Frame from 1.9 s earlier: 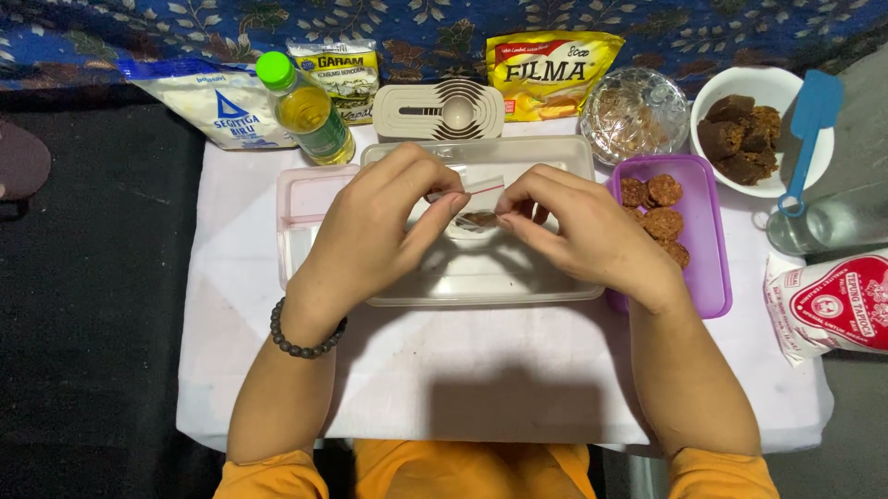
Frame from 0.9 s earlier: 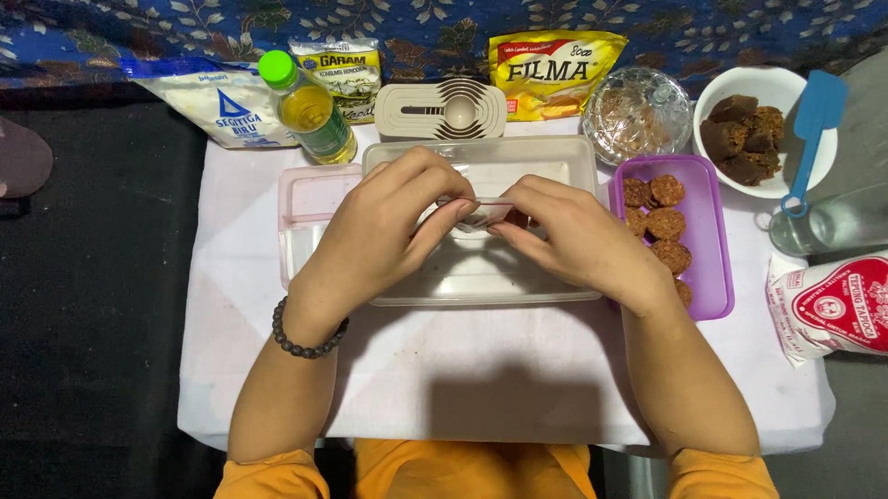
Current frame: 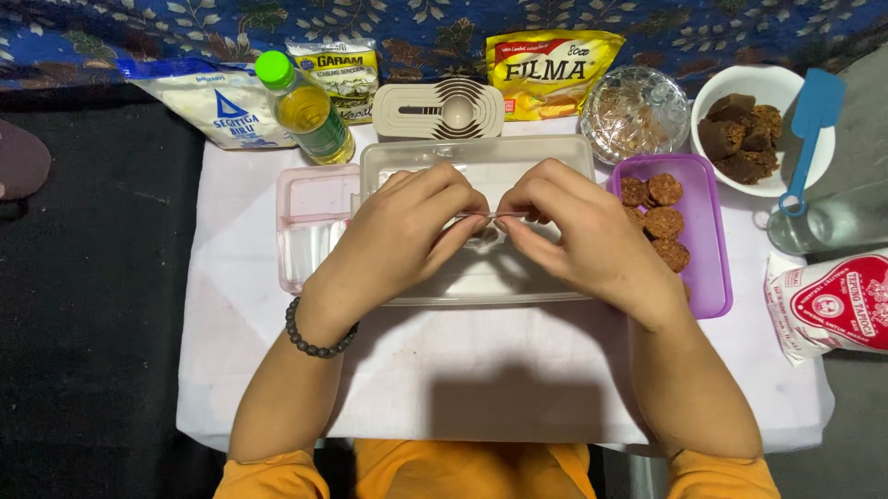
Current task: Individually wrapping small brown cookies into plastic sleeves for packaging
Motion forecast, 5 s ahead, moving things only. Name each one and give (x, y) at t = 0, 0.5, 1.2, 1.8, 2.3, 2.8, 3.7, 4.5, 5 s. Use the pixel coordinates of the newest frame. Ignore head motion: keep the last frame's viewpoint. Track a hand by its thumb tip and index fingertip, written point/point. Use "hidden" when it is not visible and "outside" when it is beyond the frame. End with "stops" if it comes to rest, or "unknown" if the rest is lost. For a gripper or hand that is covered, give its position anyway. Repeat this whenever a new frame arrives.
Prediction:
brown cookie in a clear zip sleeve: (486, 229) (488, 228) (486, 232) (486, 225) (494, 203) (495, 189) (489, 176) (492, 190) (483, 179)
left hand: (481, 219)/(476, 212) (446, 224)/(463, 208) (471, 228)/(459, 225) (468, 215)/(466, 212) (474, 205)/(473, 137) (465, 178)/(448, 105) (461, 165)/(473, 150) (462, 171)/(469, 161) (482, 195)/(468, 153)
right hand: (504, 218)/(507, 213) (517, 216)/(517, 217) (502, 229)/(510, 225) (509, 225)/(508, 207) (517, 193)/(516, 185) (526, 172)/(564, 113) (520, 164)/(520, 148) (527, 171)/(527, 158) (514, 192)/(519, 136)

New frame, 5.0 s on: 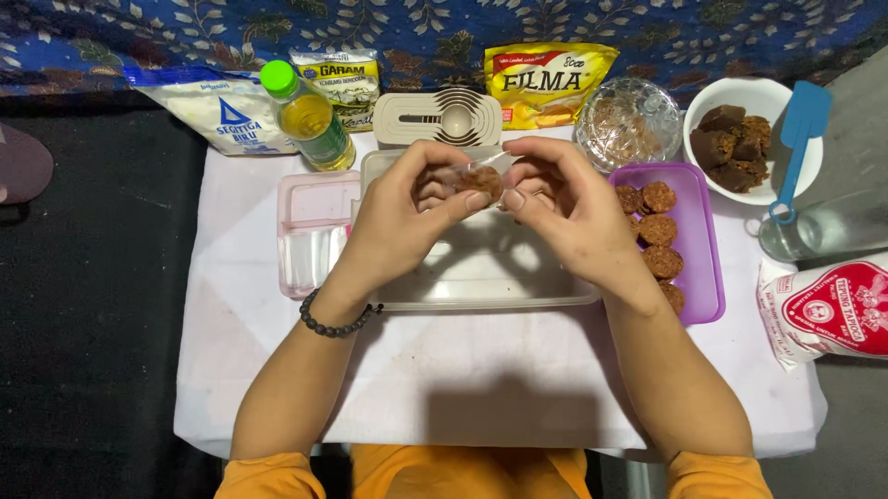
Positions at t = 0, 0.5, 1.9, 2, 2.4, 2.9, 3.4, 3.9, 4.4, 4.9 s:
brown cookie in a clear zip sleeve: (480, 184) (491, 195) (489, 198) (488, 197) (487, 198) (495, 215) (498, 221) (494, 204) (501, 201) (506, 196)
left hand: (479, 200)/(466, 159) (489, 204)/(482, 175) (485, 207)/(478, 184) (483, 205)/(476, 183) (486, 206)/(478, 182) (497, 223)/(489, 204) (497, 231)/(494, 206) (495, 216)/(490, 191) (490, 222)/(486, 189) (490, 220)/(482, 217)
right hand: (510, 197)/(515, 143) (523, 176)/(522, 143) (527, 172)/(519, 175) (537, 167)/(527, 165) (526, 177)/(524, 171) (517, 180)/(515, 178) (506, 186)/(507, 179) (499, 215)/(500, 178) (520, 202)/(519, 185) (529, 189)/(528, 174)

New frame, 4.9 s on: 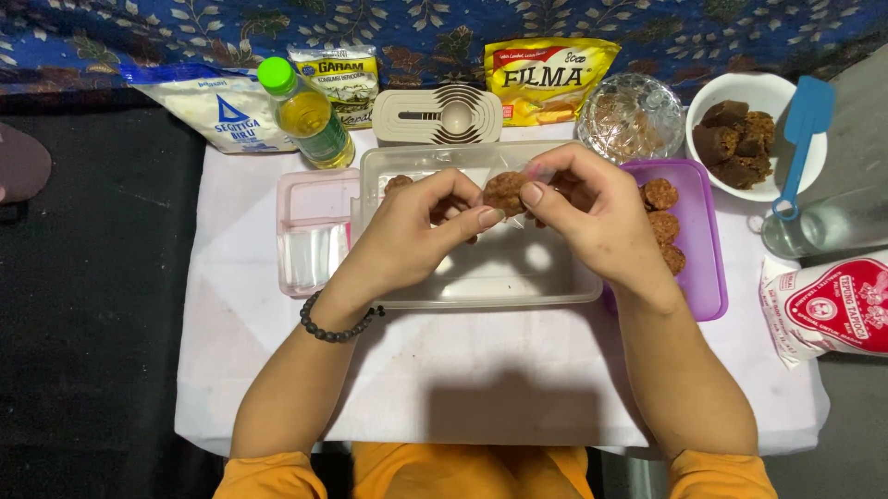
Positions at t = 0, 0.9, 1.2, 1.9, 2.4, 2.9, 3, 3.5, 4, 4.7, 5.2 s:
brown cookie in a clear zip sleeve: (506, 193) (499, 190) (494, 193) (498, 214) (494, 221) (505, 194) (502, 191) (498, 196) (497, 204) (499, 195) (491, 186)
left hand: (491, 217)/(482, 214) (498, 220)/(487, 185) (497, 212)/(483, 199) (498, 231)/(486, 221) (495, 237)/(480, 224) (484, 222)/(478, 190) (493, 223)/(480, 200) (491, 222)/(477, 212) (468, 182)/(469, 194) (500, 219)/(486, 198) (492, 204)/(480, 188)
right hand: (530, 186)/(529, 171) (522, 195)/(519, 171) (521, 183)/(523, 163) (522, 176)/(515, 177) (520, 183)/(512, 178) (527, 190)/(526, 173) (527, 185)/(525, 167) (516, 202)/(517, 174) (512, 209)/(512, 184) (517, 207)/(512, 181) (508, 210)/(512, 202)

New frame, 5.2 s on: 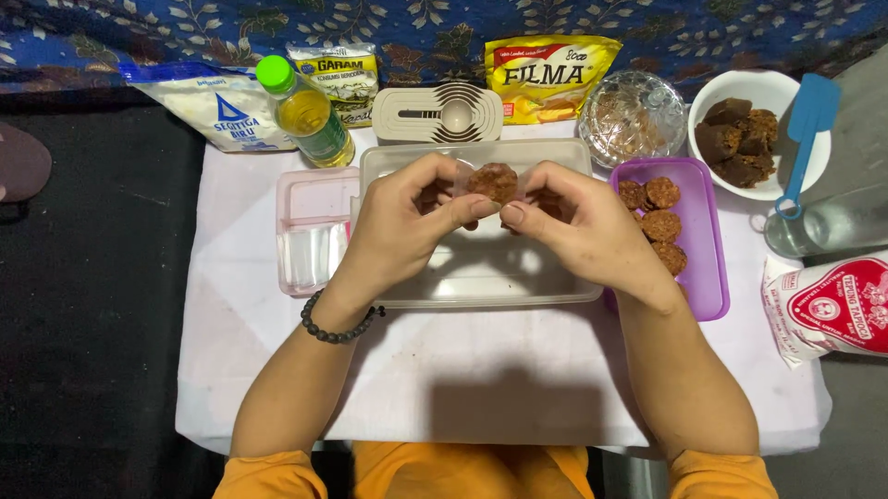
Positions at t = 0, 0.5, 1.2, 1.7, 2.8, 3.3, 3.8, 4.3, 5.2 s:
brown cookie in a clear zip sleeve: (491, 184) (495, 187) (496, 188) (494, 200) (480, 190) (480, 189) (488, 203) stops
left hand: (492, 203)/(479, 187) (491, 208)/(476, 188) (486, 209)/(474, 192) (475, 180)/(468, 196) (481, 197)/(470, 184) (479, 193)/(467, 182) (490, 212)/(478, 197) stops
right hand: (508, 209)/(512, 201) (523, 196)/(521, 173) (516, 208)/(512, 175) (509, 209)/(505, 190) (518, 186)/(509, 176) (508, 197)/(506, 193) (529, 178)/(521, 180) (518, 191)/(517, 190) (516, 192)/(514, 190)

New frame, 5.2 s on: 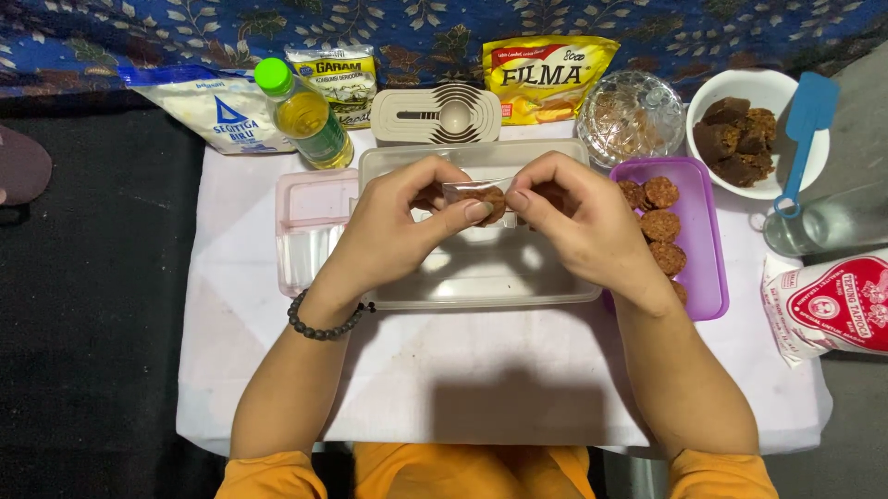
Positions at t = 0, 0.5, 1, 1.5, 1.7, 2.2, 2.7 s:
left hand: (484, 214)/(475, 193) (489, 215)/(480, 193) (471, 202)/(468, 199) (486, 217)/(472, 220) (482, 218)/(464, 223) (487, 211)/(475, 201) (482, 204)/(463, 197)
right hand: (513, 193)/(512, 191) (502, 209)/(500, 197) (512, 202)/(509, 190) (513, 200)/(509, 187) (510, 199)/(507, 183) (505, 209)/(500, 196) (510, 202)/(507, 177)

